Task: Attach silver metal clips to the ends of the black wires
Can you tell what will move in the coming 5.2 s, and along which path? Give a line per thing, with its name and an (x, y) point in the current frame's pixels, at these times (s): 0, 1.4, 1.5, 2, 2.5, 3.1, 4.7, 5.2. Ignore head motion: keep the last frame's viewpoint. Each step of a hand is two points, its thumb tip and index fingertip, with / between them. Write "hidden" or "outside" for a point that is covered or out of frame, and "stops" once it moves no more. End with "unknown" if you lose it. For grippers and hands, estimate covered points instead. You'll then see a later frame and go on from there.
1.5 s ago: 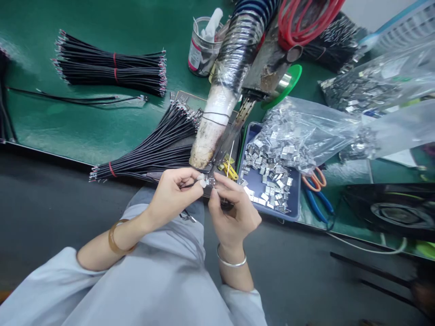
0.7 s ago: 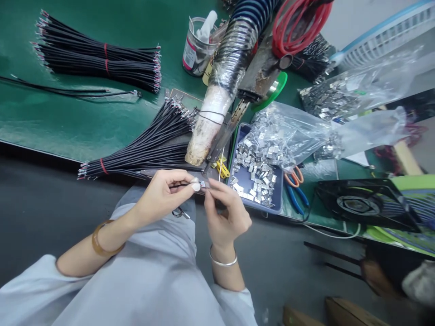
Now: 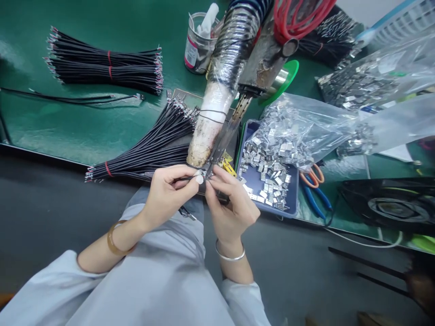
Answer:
thin silver solder wire: (224, 159) (229, 181) (223, 173) (247, 191) (228, 168) (227, 160) hidden (259, 152)
black wire pair: (179, 180) (174, 191) (173, 191) (175, 190) (178, 187) (178, 184) (174, 210) hidden
silver metal clip: (207, 177) (206, 188) (207, 188) (206, 187) (206, 180) (208, 176) (197, 211) hidden
left hand: (201, 179)/(208, 182) (198, 186)/(192, 200) (197, 186)/(189, 203) (199, 189)/(197, 199) (198, 182)/(200, 193) (201, 178)/(207, 186) (190, 210)/(194, 219) (189, 168)/(190, 172)
right hand: (206, 181)/(205, 184) (215, 195)/(212, 198) (207, 193)/(202, 195) (261, 204)/(266, 204) (207, 186)/(204, 190) (207, 181)/(207, 187) unknown

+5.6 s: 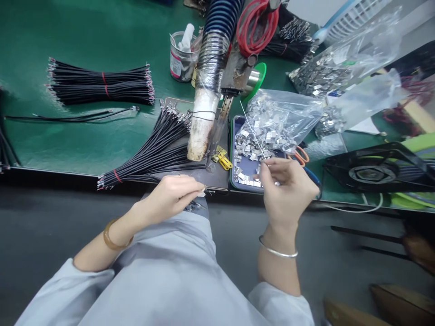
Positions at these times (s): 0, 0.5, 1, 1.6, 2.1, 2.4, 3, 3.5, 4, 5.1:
thin silver solder wire: (254, 136) (216, 158) (220, 151) (216, 158) (224, 156) (225, 159) (221, 151) (220, 152) (236, 171) (224, 146)
black wire pair: (185, 189) (184, 185) (185, 188) (182, 186) (182, 181) (184, 180) (186, 175) (187, 178) stops
silver metal clip: (262, 162) (205, 179) (204, 179) (203, 177) (211, 175) (206, 174) (209, 168) (209, 170) stops
left hand: (200, 189)/(203, 196) (204, 187)/(203, 191) (203, 186)/(204, 194) (200, 182)/(200, 192) (202, 180)/(199, 186) (201, 177)/(201, 185) (203, 171)/(203, 180) (204, 173)/(207, 180) (204, 176)/(201, 184) (202, 176)/(204, 186)
right hand: (260, 164)/(263, 173) (208, 183)/(204, 185) (208, 185)/(205, 185) (210, 184)/(206, 184) (216, 184)/(216, 186) (208, 185)/(208, 189) (208, 175)/(209, 177) (208, 175)/(209, 178) (251, 187)/(258, 180) (211, 179)/(209, 185)

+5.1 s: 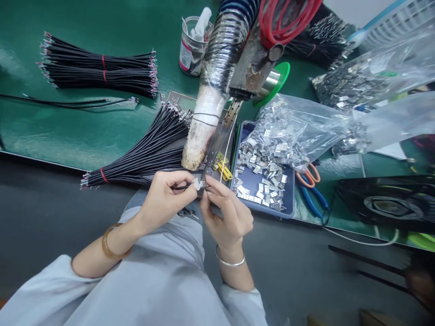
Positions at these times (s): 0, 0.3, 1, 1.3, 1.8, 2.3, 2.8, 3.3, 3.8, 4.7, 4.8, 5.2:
thin silver solder wire: (225, 156) (225, 158) (226, 161) (225, 165) (220, 165) (262, 154) (255, 152) (257, 154) (225, 160) (217, 164) (218, 166) (218, 168)
black wire pair: (179, 187) (183, 198) (177, 186) (178, 185) (179, 189) hidden hidden hidden hidden hidden hidden hidden
silver metal clip: (203, 183) (205, 195) (204, 183) (205, 180) (206, 184) hidden hidden hidden hidden hidden hidden hidden
black wire pair: hidden hidden hidden hidden hidden (174, 175) (174, 187) (175, 191) (175, 188) stops
silver metal clip: hidden hidden hidden hidden hidden hidden hidden (249, 179) (220, 189) (201, 184) (212, 184) (207, 186)
left hand: (195, 185)/(196, 197) (196, 196)/(200, 203) (194, 185)/(200, 192) (194, 180)/(202, 188) (194, 186)/(201, 193) (186, 180)/(186, 187) (184, 187)/(185, 194) (195, 192)/(193, 203) (196, 192)/(194, 194) (194, 191)/(194, 199) stops
right hand: (204, 190)/(201, 198) (210, 187)/(211, 193) (207, 190)/(207, 191) (203, 186)/(204, 190) (213, 194)/(212, 195) (261, 172)/(266, 181) (248, 176)/(254, 186) (248, 176)/(253, 185) (223, 195)/(222, 200) (205, 194)/(201, 195) (213, 196)/(208, 194) (211, 195)/(209, 196)

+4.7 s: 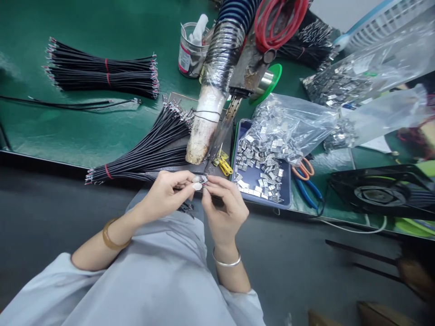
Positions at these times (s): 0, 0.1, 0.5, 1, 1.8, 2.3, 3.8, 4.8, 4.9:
thin silver solder wire: (219, 158) (220, 161) (220, 162) (229, 164) (225, 154) (225, 155) (225, 156) (220, 162) (221, 162)
silver metal clip: (204, 178) (215, 178) (210, 180) (208, 175) (207, 175) (208, 173) (208, 176) (207, 186) (207, 184)
left hand: (198, 185)/(198, 193) (199, 186)/(197, 192) (200, 185)/(196, 191) (201, 180)/(202, 187) (202, 178)/(204, 186) (202, 177)/(206, 182) (199, 179)/(204, 186) (199, 187)/(203, 196) (199, 187)/(204, 195)

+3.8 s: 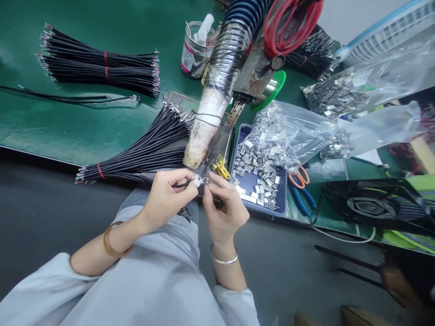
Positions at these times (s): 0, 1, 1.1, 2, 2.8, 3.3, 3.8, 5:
thin silver solder wire: (224, 161) (219, 167) (220, 167) (221, 161) (270, 182) (251, 139) (254, 155) (217, 164)
black wire pair: (179, 185) (179, 193) (179, 192) (178, 181) (175, 202) hidden hidden hidden
silver metal clip: (205, 180) (203, 191) (204, 189) (204, 178) (200, 198) hidden hidden hidden
black wire pair: hidden hidden hidden hidden hidden (176, 180) (176, 185) (176, 192)
silver metal clip: hidden hidden hidden hidden hidden hidden (242, 182) (200, 185)
left hand: (196, 183)/(200, 191) (196, 192)/(200, 201) (196, 191)/(201, 200) (198, 181)/(201, 188) (192, 201)/(189, 213) (190, 181)/(192, 185) (196, 194)/(193, 199) (196, 191)/(195, 201)
right hand: (206, 187)/(205, 189) (209, 185)/(210, 191) (211, 188)/(207, 193) (204, 183)/(204, 188) (253, 208)/(260, 200) (243, 176)/(244, 178) (241, 183)/(246, 188) (204, 192)/(199, 195)

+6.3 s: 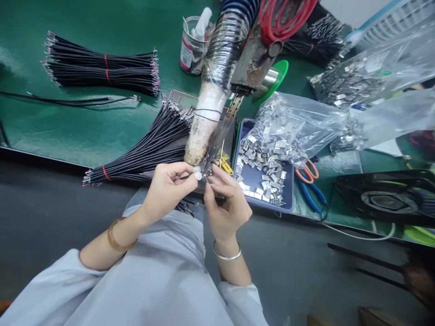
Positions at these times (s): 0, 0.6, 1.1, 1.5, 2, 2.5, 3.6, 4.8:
black wire pair: (181, 176) (180, 179) (181, 183) (184, 186) (179, 186) (180, 179) stops
silver metal clip: (207, 173) (206, 175) (207, 175) (208, 185) (204, 186) (206, 179) (206, 183) (206, 175)
left hand: (200, 177)/(201, 185) (200, 178)/(204, 182) (197, 179)/(205, 184) (198, 185)/(204, 192) (200, 187)/(203, 195) (201, 181)/(202, 188) (201, 184)/(196, 192) (197, 173)/(201, 184)
right hand: (205, 184)/(205, 187) (204, 181)/(204, 185) (206, 180)/(205, 186) (213, 183)/(216, 189) (214, 186)/(210, 187) (208, 185)/(207, 189) (206, 190)/(202, 194) (204, 181)/(204, 184)

